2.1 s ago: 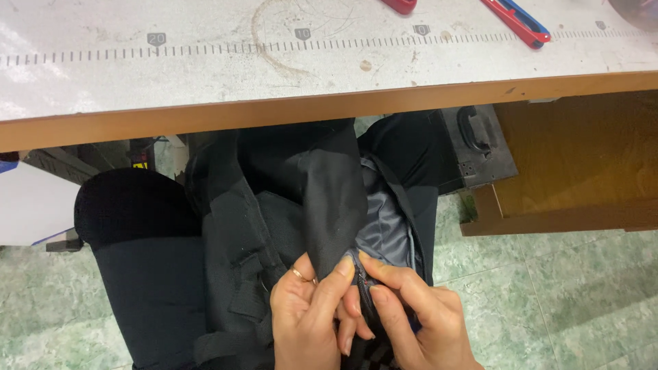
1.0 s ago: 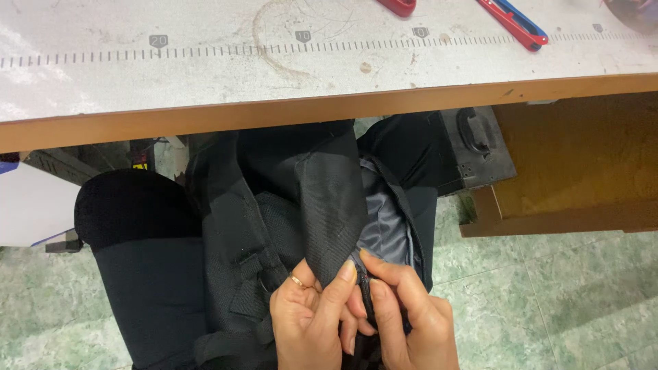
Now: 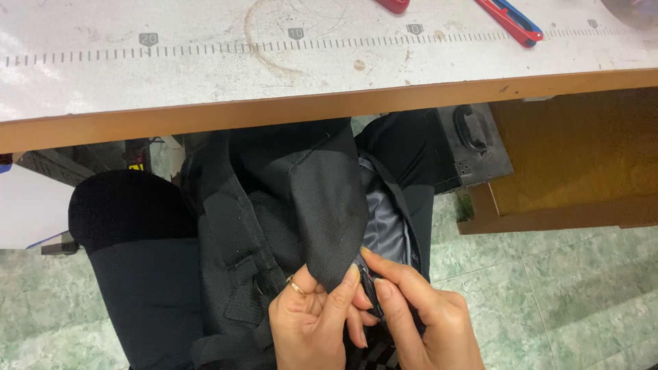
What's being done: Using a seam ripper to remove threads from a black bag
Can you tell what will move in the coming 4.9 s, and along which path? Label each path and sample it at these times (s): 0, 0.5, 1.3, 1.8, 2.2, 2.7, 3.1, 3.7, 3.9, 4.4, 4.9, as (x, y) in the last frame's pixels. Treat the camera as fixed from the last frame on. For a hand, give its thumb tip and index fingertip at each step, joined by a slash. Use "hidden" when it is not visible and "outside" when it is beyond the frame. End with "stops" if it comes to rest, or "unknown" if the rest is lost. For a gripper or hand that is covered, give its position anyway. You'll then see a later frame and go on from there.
right hand: (382, 289)/(365, 253) (379, 287)/(365, 259) (381, 278)/(361, 262) (380, 284)/(364, 253) (383, 284)/(364, 253) (379, 285)/(365, 256) (378, 279)/(360, 257) (376, 284)/(360, 260) (375, 279)/(358, 258) (376, 283)/(358, 262) (376, 281)/(359, 266)

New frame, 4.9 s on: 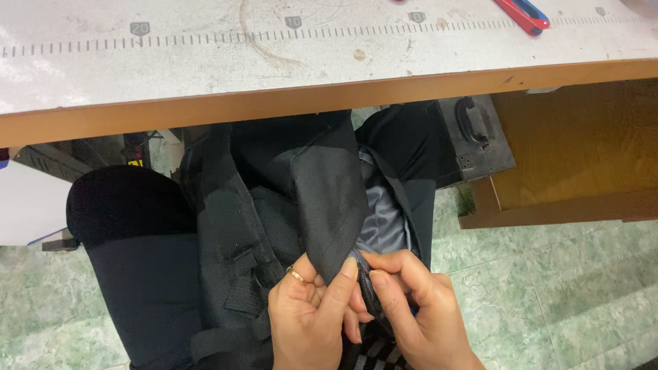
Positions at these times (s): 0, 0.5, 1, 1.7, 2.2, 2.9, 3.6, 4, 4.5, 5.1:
black bag with grey lining: (300, 235) (301, 236) (300, 236) (302, 236) (300, 238) (300, 238) (315, 229) (326, 231) (318, 235) (320, 239)
blue seam ripper: (412, 303) (411, 303) (410, 302) (417, 287) (422, 277) (405, 263) (376, 302) (479, 243) (419, 254) (405, 293)
left hand: (353, 263)/(354, 290) (351, 266)/(348, 295) (353, 267)/(359, 280) (363, 273)/(357, 288) (349, 261)/(355, 266) (352, 263)/(358, 271) (336, 217)/(303, 218) (354, 245)/(388, 257) (311, 254)/(310, 257) (342, 227)/(335, 257)
right hand: (378, 277)/(360, 262) (379, 282)/(364, 267) (376, 279)/(365, 272) (371, 265)/(373, 278) (388, 260)/(383, 254) (376, 254)/(370, 260) (344, 300)/(352, 274) (445, 215)/(424, 197) (385, 243)/(376, 223) (373, 277)/(369, 261)

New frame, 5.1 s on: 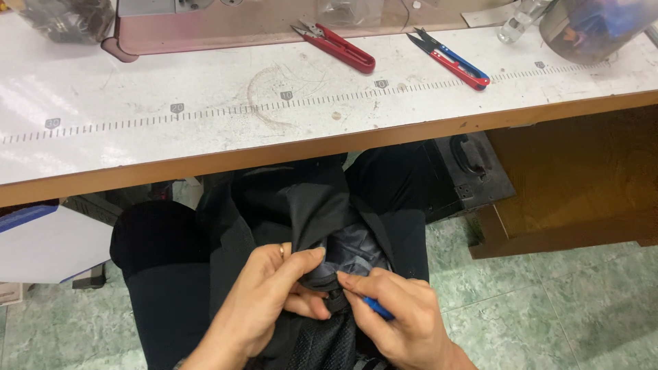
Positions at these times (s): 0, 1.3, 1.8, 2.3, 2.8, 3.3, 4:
blue seam ripper: (375, 305) (380, 303) (386, 318) (387, 318) (389, 312) (381, 299) (380, 298)
left hand: (325, 252)/(320, 278) (324, 272)/(332, 273) (327, 274)/(323, 273) (332, 274)/(328, 265) (332, 276)/(327, 269) stops
right hand: (348, 292)/(345, 279) (351, 289)/(352, 272) (355, 290)/(341, 255) (353, 290)/(340, 256) (356, 282)/(339, 255) stops

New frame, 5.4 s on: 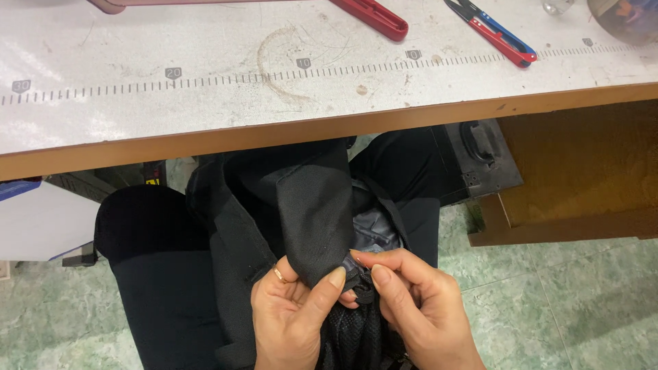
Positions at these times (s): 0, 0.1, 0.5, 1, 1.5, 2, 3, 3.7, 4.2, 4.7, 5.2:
right hand: (378, 273)/(354, 259) (379, 273)/(354, 259) (375, 285)/(354, 258) (375, 281)/(353, 259) (376, 277)/(355, 261) (376, 281)/(355, 264) (377, 287)/(357, 267) (379, 279)/(358, 264) (367, 309)/(355, 281) (376, 286)/(360, 257) (375, 285)/(356, 259)

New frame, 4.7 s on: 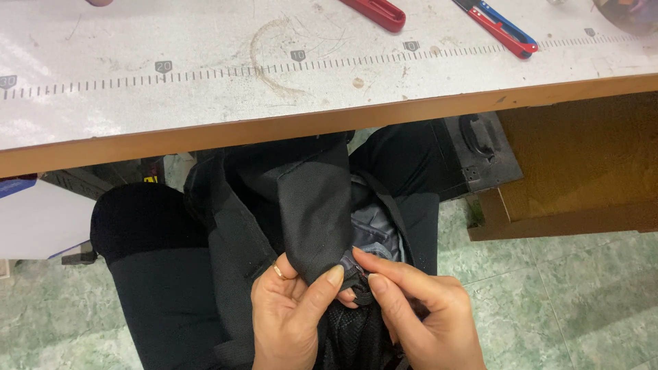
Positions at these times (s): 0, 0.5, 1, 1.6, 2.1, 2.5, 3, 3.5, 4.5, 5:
blue seam ripper: (396, 298) hidden hidden hidden (410, 302) (412, 302) (411, 299) (410, 295) (416, 298) (415, 297)
right hand: (373, 283)/(358, 254) (373, 282)/(353, 256) (375, 281)/(354, 262) (371, 277)/(355, 265) stops

